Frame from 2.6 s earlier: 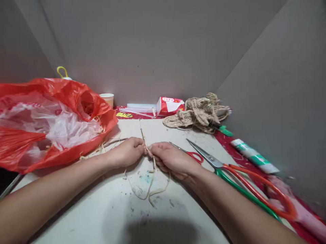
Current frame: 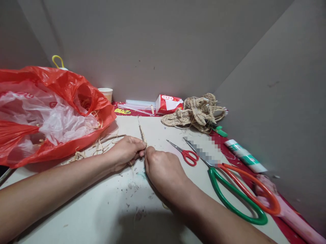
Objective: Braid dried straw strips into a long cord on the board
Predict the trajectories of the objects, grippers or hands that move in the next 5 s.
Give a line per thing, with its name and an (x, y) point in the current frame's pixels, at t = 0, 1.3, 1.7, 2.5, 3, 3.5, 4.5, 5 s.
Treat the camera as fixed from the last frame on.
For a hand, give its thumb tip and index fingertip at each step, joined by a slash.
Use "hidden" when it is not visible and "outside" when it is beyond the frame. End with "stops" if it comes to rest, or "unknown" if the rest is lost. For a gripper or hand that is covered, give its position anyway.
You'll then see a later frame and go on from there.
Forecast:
left hand: (149, 145)/(142, 155) (149, 142)/(148, 152) (144, 148)/(140, 155) (146, 154)/(149, 156) (143, 148)/(145, 153) (142, 149)/(145, 156) (148, 150)/(142, 157) (148, 148)/(140, 155)
right hand: (150, 156)/(148, 158) (145, 142)/(154, 150) (146, 147)/(149, 153) (142, 149)/(150, 159) (140, 147)/(147, 155) (142, 151)/(148, 159) (151, 152)/(158, 162) (144, 159)/(143, 167)

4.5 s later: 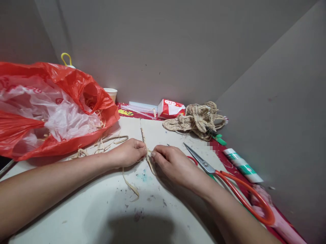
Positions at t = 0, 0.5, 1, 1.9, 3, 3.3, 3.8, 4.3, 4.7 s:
right hand: (153, 154)/(159, 165) (145, 161)/(143, 169) (142, 189)/(145, 194) (147, 152)/(153, 160) (143, 152)/(148, 160) (144, 154)/(149, 161) (144, 155)/(149, 163) (148, 156)/(154, 166) (147, 161)/(145, 168)

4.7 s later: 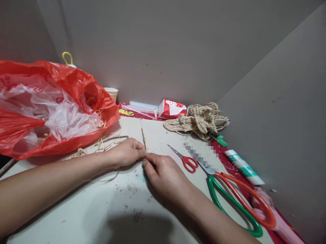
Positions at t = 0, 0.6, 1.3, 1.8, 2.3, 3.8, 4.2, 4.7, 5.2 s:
left hand: (148, 155)/(143, 161) (152, 154)/(148, 159) (148, 156)/(145, 161) (151, 162)/(152, 165) (143, 147)/(145, 148) (150, 154)/(142, 161) (150, 153)/(144, 162) stops
right hand: (147, 161)/(145, 169) (137, 194)/(148, 202) (146, 152)/(152, 161) (147, 153)/(157, 163) (144, 154)/(150, 161) (153, 155)/(155, 165) (155, 155)/(159, 165) (180, 144)/(181, 146) (149, 158)/(151, 159)

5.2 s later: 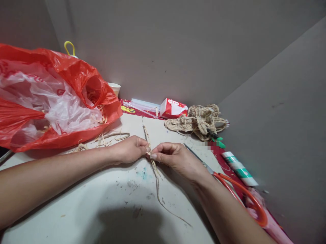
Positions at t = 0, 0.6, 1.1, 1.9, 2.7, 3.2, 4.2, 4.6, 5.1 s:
left hand: (153, 151)/(147, 158) (157, 151)/(154, 159) (158, 153)/(148, 159) (152, 151)/(143, 156) (153, 152)/(147, 161) (151, 148)/(146, 154) (152, 145)/(149, 153) (153, 150)/(153, 159) (150, 153)/(151, 157)
right hand: (151, 156)/(153, 157) (153, 153)/(155, 154) (156, 155)/(160, 158) (157, 157)/(160, 158) (151, 154)/(156, 161) (145, 160)/(146, 161) (150, 149)/(148, 160) (152, 148)/(155, 164) (148, 158)/(144, 158)

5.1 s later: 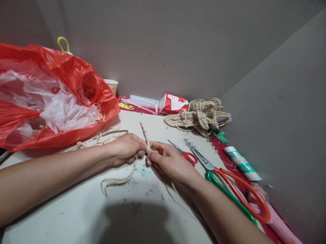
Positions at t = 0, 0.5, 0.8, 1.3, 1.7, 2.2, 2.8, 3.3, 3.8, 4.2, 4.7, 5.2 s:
left hand: (148, 150)/(149, 154) (148, 151)/(147, 154) (150, 149)/(149, 156) (149, 151)/(150, 160) (148, 153)/(142, 159) (140, 171)/(143, 171) (148, 150)/(149, 154) (149, 148)/(148, 156) (154, 148)/(151, 156) (152, 145)/(148, 153) (150, 149)/(147, 157) (154, 149)/(147, 156)
right hand: (146, 154)/(142, 155) (148, 151)/(148, 161) (150, 149)/(157, 162) (152, 151)/(152, 159) (150, 151)/(153, 159) (147, 151)/(151, 158) (148, 147)/(152, 155) (151, 147)/(154, 156) (151, 149)/(152, 159) (153, 148)/(157, 156) (148, 148)/(148, 159) (145, 161)/(142, 163)

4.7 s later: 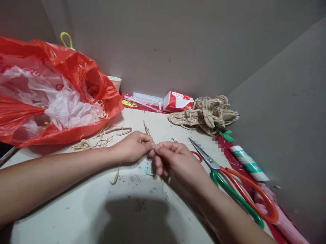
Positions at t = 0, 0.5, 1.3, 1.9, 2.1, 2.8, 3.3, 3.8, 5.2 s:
left hand: (155, 147)/(152, 154) (158, 147)/(152, 153) (164, 143)/(157, 152) (159, 146)/(151, 149) stops
right hand: (153, 146)/(153, 156) (149, 159)/(146, 161) (153, 137)/(153, 150) (156, 142)/(159, 151) (157, 147)/(165, 155) (155, 137)/(157, 147) (164, 128)/(162, 141) (157, 132)/(161, 147) (112, 134)/(110, 138)

